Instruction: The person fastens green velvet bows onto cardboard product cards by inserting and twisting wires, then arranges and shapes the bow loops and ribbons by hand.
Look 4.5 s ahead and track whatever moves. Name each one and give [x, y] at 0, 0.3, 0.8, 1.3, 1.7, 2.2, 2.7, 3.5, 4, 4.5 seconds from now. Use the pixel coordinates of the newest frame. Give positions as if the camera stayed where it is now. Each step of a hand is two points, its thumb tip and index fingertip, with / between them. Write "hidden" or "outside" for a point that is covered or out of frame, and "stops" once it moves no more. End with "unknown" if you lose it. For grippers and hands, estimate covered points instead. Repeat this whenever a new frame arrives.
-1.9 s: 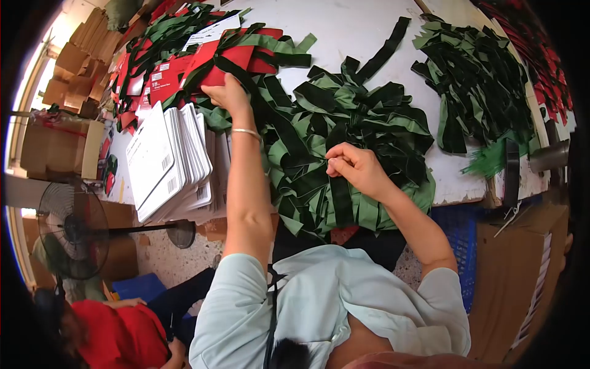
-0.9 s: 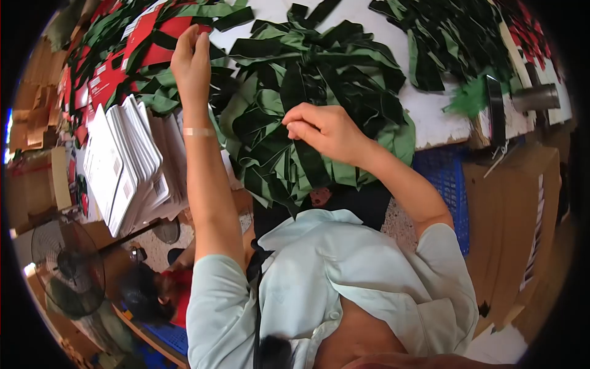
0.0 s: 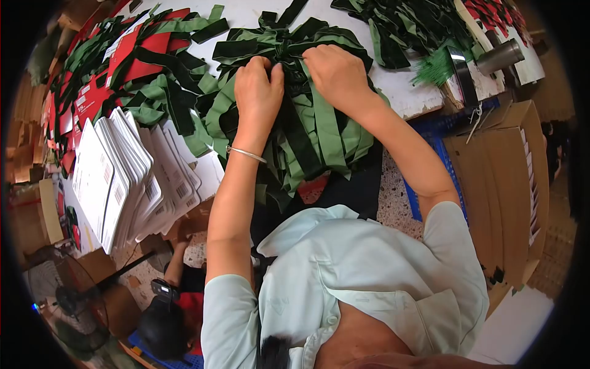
green velvet bow: [284, 54] [280, 67] [288, 63] [279, 69] [287, 67] [297, 62] [285, 70] [297, 62] stops
black smartphone: [464, 78] [464, 78] [464, 78] [464, 78] [464, 78] [464, 78] [462, 75] [458, 68] [460, 74] [472, 80]
left hand: [276, 67]/[267, 67] [257, 67]/[264, 68] [269, 106]/[274, 90] [247, 224]/[256, 212] [260, 161]/[253, 143] [291, 67]/[292, 57] [290, 71]/[286, 65] [291, 70]/[292, 56] stops
right hand: [305, 64]/[310, 57] [310, 59]/[314, 61] [298, 65]/[291, 59] [296, 65]/[292, 60] [294, 66]/[294, 62] [411, 97]/[410, 88] [425, 85]/[419, 79] [457, 85]/[464, 75] [462, 95]/[481, 85] [464, 92]/[480, 85]

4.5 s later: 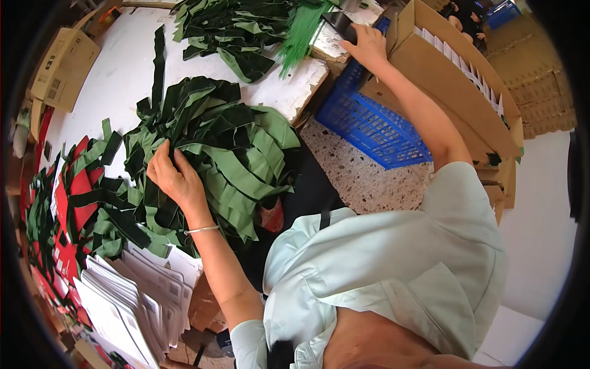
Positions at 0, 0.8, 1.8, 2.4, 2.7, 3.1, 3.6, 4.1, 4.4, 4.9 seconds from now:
green velvet bow: [173, 142] [176, 145] [166, 150] [166, 150] [169, 148] [168, 151] [172, 151] [171, 152] [169, 155] [173, 150]
left hand: [175, 152]/[166, 141] [174, 153]/[165, 141] [171, 155]/[159, 147] [172, 161]/[160, 153] [175, 161]/[162, 153] [177, 161]/[164, 153] [180, 163]/[168, 153] [177, 164]/[164, 156] [169, 166]/[162, 164] [159, 162]/[165, 154]
right hand: [339, 43]/[350, 25] [299, 81]/[300, 78] [222, 203]/[215, 214] [181, 139]/[173, 139] [176, 136]/[172, 134] [174, 144]/[172, 142] [178, 147]/[172, 144] [178, 145]/[176, 142] [178, 146]/[177, 141] [181, 143]/[182, 138]

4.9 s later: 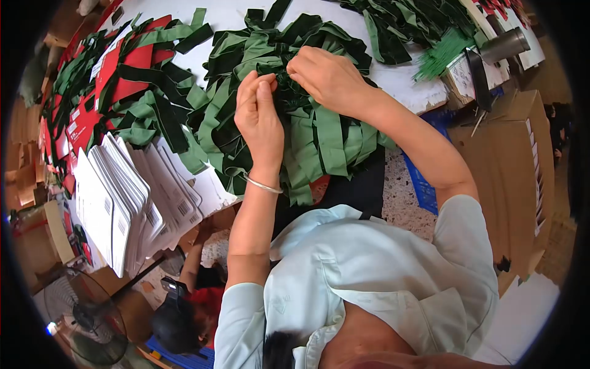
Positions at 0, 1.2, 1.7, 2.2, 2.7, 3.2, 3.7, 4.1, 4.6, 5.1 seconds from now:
green velvet bow: [281, 78] [271, 74] [273, 79] [280, 76] [280, 77] [289, 77] [285, 78] [290, 67] [280, 76] [279, 81]
thin green twist wire: [288, 70] [284, 49] [274, 73] [282, 67] hidden hidden hidden hidden [268, 65] [272, 52]
left hand: [260, 81]/[268, 77] [244, 72]/[263, 71] [242, 68]/[262, 69] [263, 78]/[267, 73] [270, 76]/[271, 68] [277, 77]/[277, 76] [262, 77]/[262, 80] [295, 93]/[293, 86] [293, 91]/[293, 78] [188, 183]/[155, 168]
right hand: [294, 76]/[298, 72] [288, 68]/[289, 55] [285, 73]/[285, 69] [292, 72]/[295, 68] [286, 76]/[284, 72] [302, 49]/[287, 53] [326, 48]/[314, 64] [296, 42]/[288, 44] [271, 67]/[268, 66] [275, 57]/[268, 58]

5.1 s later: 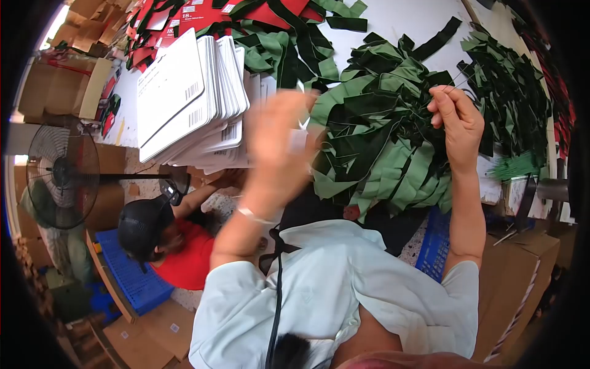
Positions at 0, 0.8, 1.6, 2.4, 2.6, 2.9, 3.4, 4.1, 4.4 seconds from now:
green velvet bow: [428, 111] [432, 116] [430, 116] [399, 113] [391, 107] [385, 104] hidden hidden hidden
thin green twist wire: [437, 89] [436, 96] [430, 96] [383, 83] [372, 80] [365, 78] [400, 80] [393, 90] [425, 96]
red and white product card: [170, 85] [185, 96] [186, 92] [332, 57] [320, 52] [316, 52] [419, 109] [413, 116] [414, 113]
left hand: [309, 128]/[302, 94] [219, 121]/[202, 119] [210, 113]/[210, 96] [316, 94]/[320, 83] [301, 90]/[306, 77] [299, 92]/[305, 82] [381, 137]/[404, 119] [394, 153]/[413, 135] [395, 154]/[415, 136]
right hand: [438, 94]/[430, 90] [445, 104]/[436, 98] [439, 107]/[428, 101] [398, 95]/[392, 94] [389, 94]/[384, 92] [381, 90]/[377, 89] [479, 89]/[479, 78] [397, 92]/[403, 91] [425, 89]/[427, 93]

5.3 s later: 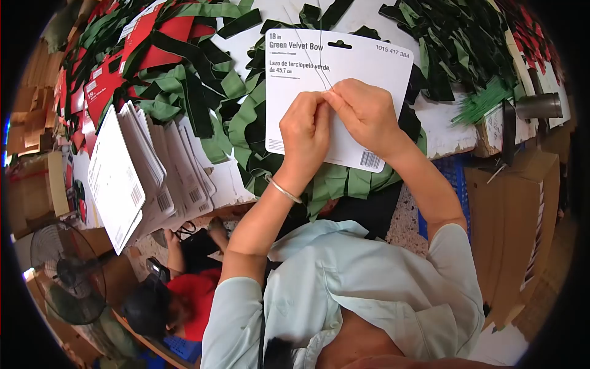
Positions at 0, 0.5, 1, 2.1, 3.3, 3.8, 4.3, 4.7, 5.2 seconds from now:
green velvet bow: hidden hidden hidden hidden hidden hidden hidden [205, 89] [276, 86]
thin green twist wire: [324, 81] [328, 103] [332, 117] [324, 117] [323, 110] [334, 107] [263, 143] hidden hidden
red and white product card: [336, 97] [336, 104] [338, 107] [335, 110] [331, 109] [337, 115] [302, 143] [222, 102] [280, 92]
left hand: [326, 104]/[326, 101] [321, 106]/[323, 111] [336, 123]/[330, 124] [321, 124]/[320, 117] [324, 126]/[323, 121] [324, 125]/[323, 122] [352, 184]/[305, 159] [186, 151]/[185, 138] [243, 125]/[244, 112]
right hand: [331, 97]/[341, 102] [337, 108]/[335, 99] [351, 147]/[348, 140] [339, 118]/[333, 110] [321, 103]/[338, 100] [399, 70]/[404, 59] [345, 188]/[343, 147] [331, 118]/[331, 100] [340, 82]/[345, 66]

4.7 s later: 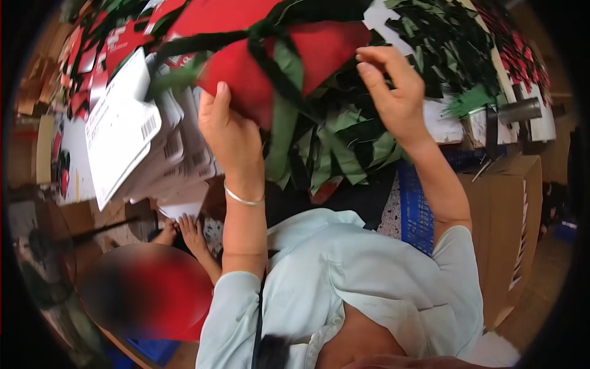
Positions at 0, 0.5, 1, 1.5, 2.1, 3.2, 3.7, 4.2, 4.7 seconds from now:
green velvet bow: [262, 32] [310, 52] [303, 33] outside [193, 16] [201, 8] stops
red and white product card: [267, 51] [310, 60] [295, 45] [250, 9] [195, 17] [201, 10] stops
green velvet bow: hidden hidden hidden hidden [347, 87] [347, 87] [347, 87] [344, 90] [348, 60]
left hand: [224, 84]/[227, 71] [269, 85]/[272, 74] [256, 74]/[260, 63] [215, 36]/[214, 29] [190, 34]/[166, 38] [300, 43]/[306, 21] [306, 78]/[304, 69] [325, 93]/[325, 84] [339, 58]/[339, 52]
right hand: [362, 66]/[363, 54] [362, 55]/[367, 44] [337, 44]/[335, 43] [344, 94]/[337, 81] [335, 108]/[339, 102] [385, 97]/[387, 87] [377, 101]/[378, 88] [375, 96]/[378, 92] [376, 68]/[378, 58]

